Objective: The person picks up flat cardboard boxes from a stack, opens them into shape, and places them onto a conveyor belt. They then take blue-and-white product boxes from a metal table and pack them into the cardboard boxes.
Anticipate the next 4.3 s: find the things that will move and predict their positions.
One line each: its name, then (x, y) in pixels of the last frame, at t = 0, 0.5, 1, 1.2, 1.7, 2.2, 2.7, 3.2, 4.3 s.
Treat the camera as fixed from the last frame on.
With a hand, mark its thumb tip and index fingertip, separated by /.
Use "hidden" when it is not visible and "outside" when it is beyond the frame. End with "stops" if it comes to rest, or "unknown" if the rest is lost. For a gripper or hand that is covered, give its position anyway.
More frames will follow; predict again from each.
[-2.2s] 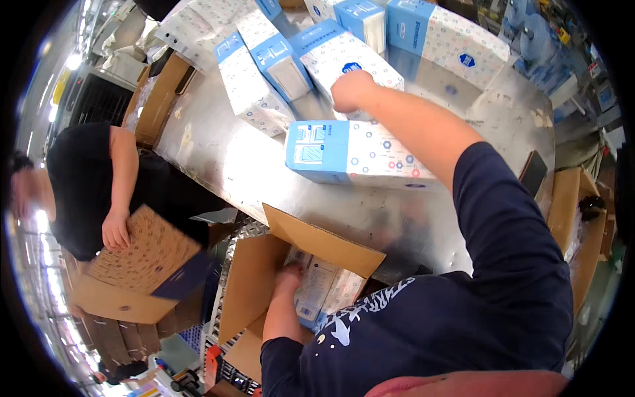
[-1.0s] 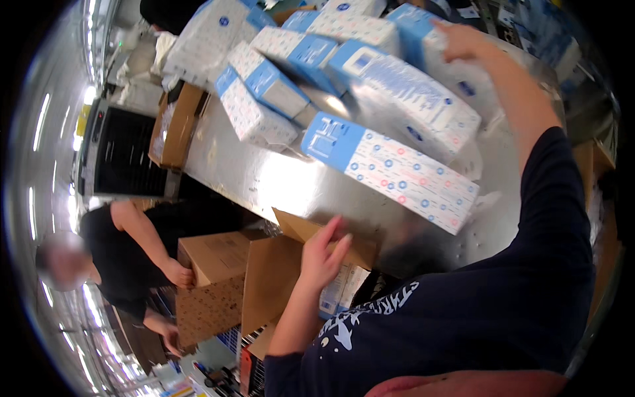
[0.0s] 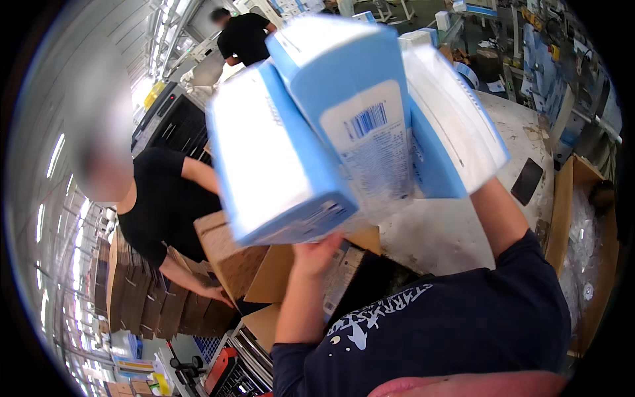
navy and brown cardboard box: (313, 283) (290, 322) (313, 314) (317, 305) (318, 309) (303, 308) (227, 366) (220, 379) outside
blue-and-white tissue pack: (273, 159) (302, 282) (299, 297) (299, 297) hidden hidden hidden hidden hidden
blue-and-white tissue pack: (349, 114) (318, 300) (319, 313) (319, 313) (319, 313) hidden hidden hidden hidden
blue-and-white tissue pack: (451, 124) (335, 315) (340, 328) (340, 328) hidden hidden hidden hidden hidden
left hand: (343, 234)/(319, 203) (292, 289)/(284, 270) (249, 344)/(247, 339) (317, 341)/(302, 322) (320, 334)/(293, 315) (283, 320)/(281, 313) (233, 361)/(217, 360) (223, 375)/(214, 376) unknown
right hand: (456, 111)/(417, 117) (372, 267)/(367, 252) (374, 291)/(377, 259) (352, 262)/(353, 242) (288, 271)/(280, 263) (339, 258)/(347, 252) (236, 341)/(240, 330) (239, 358)/(247, 356) (379, 310)/(379, 307)

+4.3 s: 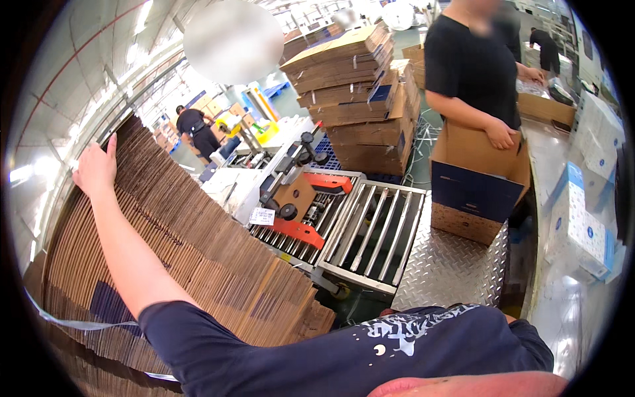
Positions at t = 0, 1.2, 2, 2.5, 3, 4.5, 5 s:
navy and brown cardboard box: hidden (471, 254) (495, 215) (484, 230) (471, 230) (476, 250) (481, 255)
left hand: (114, 136)/(96, 149) (436, 173)/(419, 149) (413, 157)/(405, 155) (392, 255)/(416, 241) (429, 216)/(423, 184) (411, 248)/(411, 220) (419, 263)/(410, 242)
right hand: (456, 313)/(456, 311) (485, 286)/(488, 255) (492, 249)/(506, 258) (486, 233)/(486, 217) (486, 217)/(494, 204) (526, 277)/(539, 258) (532, 253)/(536, 245)

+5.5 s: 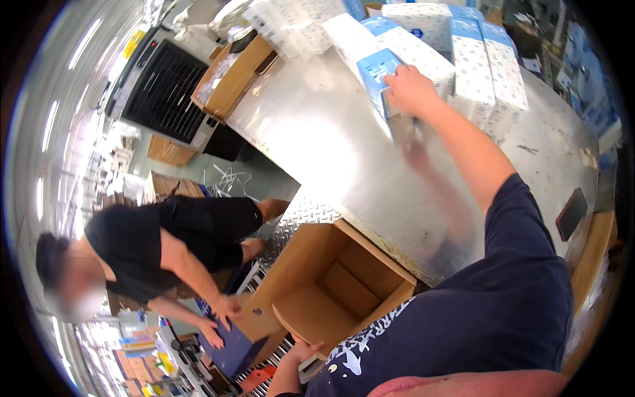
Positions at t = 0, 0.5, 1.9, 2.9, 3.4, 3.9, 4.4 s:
navy and brown cardboard box: (332, 293) (323, 289) (314, 290) stops
blue-and-white tissue pack: (365, 60) (367, 66) (370, 187) (188, 282) (305, 290) (312, 293) (312, 293)
blue-and-white tissue pack: (415, 52) (415, 52) (413, 195) (264, 321) (335, 304) (340, 295) (340, 295)
blue-and-white tissue pack: (471, 69) (471, 69) (469, 203) (328, 343) (358, 312) (365, 304) hidden
blue-and-white tissue pack: (504, 79) (504, 79) (504, 79) (504, 79) (504, 79) (497, 98) (463, 118)
left hand: (323, 343)/(315, 332) (321, 343)/(313, 342) (353, 194)/(358, 192) (203, 346)/(207, 318) (334, 318)/(316, 284) (347, 311)/(335, 282) (325, 251)/(320, 252)
right hand: (391, 94)/(388, 79) (388, 98)/(375, 84) (483, 166)/(473, 154) (367, 359)/(357, 339) (449, 232)/(452, 208) (499, 120)/(514, 95) (451, 121)/(431, 82)

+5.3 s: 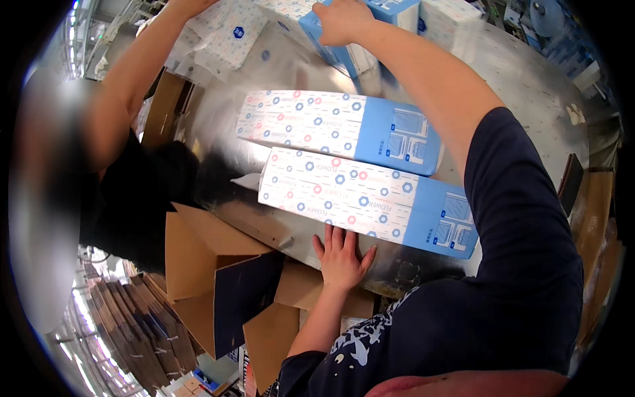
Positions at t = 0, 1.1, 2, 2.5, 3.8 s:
blue-and-white tissue pack: (362, 201) (323, 228) (292, 352) (299, 345) (302, 347)
blue-and-white tissue pack: (337, 129) (371, 199) (325, 356) (323, 348) (332, 353)
blue-and-white tissue pack: (332, 35) (445, 198) (352, 371) (345, 356) (352, 383)
left hand: (372, 249)/(352, 226) (325, 257)/(337, 242) (282, 382)/(272, 369) (331, 353)/(303, 335) (321, 363)/(315, 355)
right hand: (330, 40)/(323, 11) (439, 143)/(406, 158) (416, 375)/(404, 362) (576, 201)/(577, 182) (369, 373)/(364, 359)

